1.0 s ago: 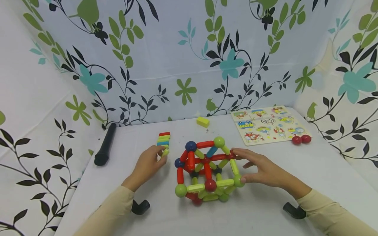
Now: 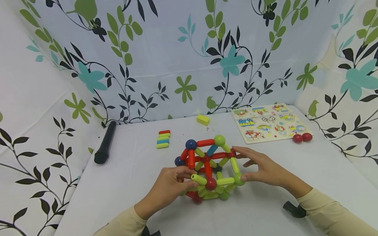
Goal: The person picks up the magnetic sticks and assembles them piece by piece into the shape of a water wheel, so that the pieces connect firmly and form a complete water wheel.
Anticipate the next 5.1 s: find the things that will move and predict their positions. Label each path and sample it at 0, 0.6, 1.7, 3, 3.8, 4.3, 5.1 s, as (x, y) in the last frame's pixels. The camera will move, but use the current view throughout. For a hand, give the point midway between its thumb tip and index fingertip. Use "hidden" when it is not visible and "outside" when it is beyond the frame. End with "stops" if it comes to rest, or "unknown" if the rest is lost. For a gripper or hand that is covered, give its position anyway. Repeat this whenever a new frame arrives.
red magnetic ball: (297, 138) (297, 138) (297, 139) (190, 174) stops
left hand: (196, 180) (197, 179) (181, 185) (181, 189) (177, 180) (160, 147) (159, 150)
right hand: (232, 161) (232, 161) (292, 139) (186, 179) (215, 161) (233, 162) (232, 163)

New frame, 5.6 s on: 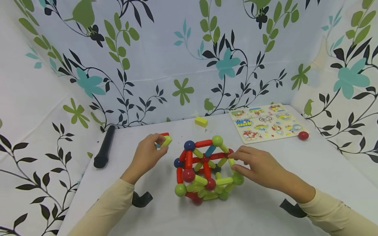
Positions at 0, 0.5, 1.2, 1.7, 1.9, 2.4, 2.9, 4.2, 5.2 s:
light green magnetic stick: (166, 142) (187, 138) (202, 145) (210, 150) (217, 154) stops
left hand: (163, 144) (184, 141) (200, 148) (208, 152) (214, 157) (218, 159) (217, 158) (178, 159) (180, 191)
right hand: (227, 164) (227, 164) (228, 164) (227, 165) (230, 169) (230, 177) (231, 178) (230, 177) (220, 138)

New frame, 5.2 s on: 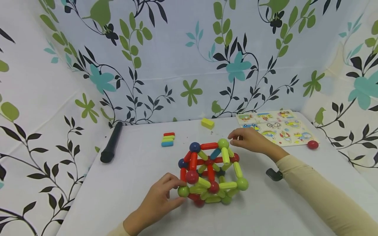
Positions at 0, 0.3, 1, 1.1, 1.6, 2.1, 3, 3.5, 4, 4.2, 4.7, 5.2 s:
blue magnetic stick: (167, 144) (167, 144) (167, 144) (167, 144) (170, 144) (171, 140) (222, 180) stops
red magnetic ball: (312, 145) (312, 145) (312, 145) (312, 145) (312, 145) (312, 145) (312, 145) (312, 145) (312, 145) (313, 145) (313, 147) (271, 131)
left hand: (184, 192) (183, 193) (166, 152) (166, 146) (165, 144) (169, 141) (217, 182) (217, 182) (198, 179) (184, 182) (184, 191) (183, 192)
right hand: (226, 142) (216, 139) (226, 145) (229, 148) (235, 159) (234, 158) (235, 159) (236, 159) (270, 145) (297, 140) (306, 146) (266, 131)

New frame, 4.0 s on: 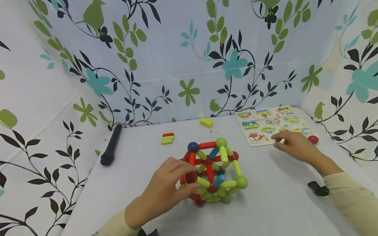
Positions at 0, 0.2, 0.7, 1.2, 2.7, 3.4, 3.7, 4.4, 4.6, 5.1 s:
red magnetic ball: (313, 140) (313, 141) (312, 143) (268, 129) (225, 170) stops
left hand: (196, 179) (182, 183) (182, 191) (182, 192) (182, 192) (181, 188) (185, 187) (180, 173) (168, 148) (164, 143)
right hand: (269, 143) (297, 136) (306, 141) (264, 129) (218, 174) (219, 172) (221, 173) (223, 171) (228, 168) (234, 170)

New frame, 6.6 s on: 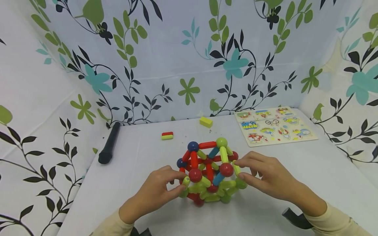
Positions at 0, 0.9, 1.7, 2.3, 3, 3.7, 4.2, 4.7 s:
light green magnetic stick: (167, 137) (167, 137) (169, 139) (180, 136) (217, 170) (213, 172) stops
left hand: (184, 183) (176, 160) (164, 139) (179, 139) (211, 173) (205, 173) (188, 182) (163, 138)

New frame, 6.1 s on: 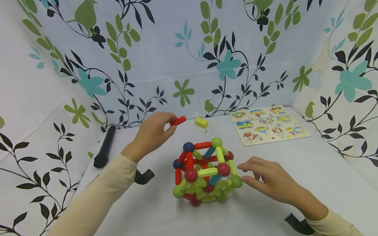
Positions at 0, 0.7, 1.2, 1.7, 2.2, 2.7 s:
red magnetic stick: (178, 121) (241, 154) (244, 171) (240, 176) (236, 179) (235, 182)
left hand: (173, 124) (234, 155) (236, 171) (231, 178) (227, 182) (226, 183)
right hand: (236, 174) (240, 177) (242, 179) (241, 179) (240, 179) (233, 188)

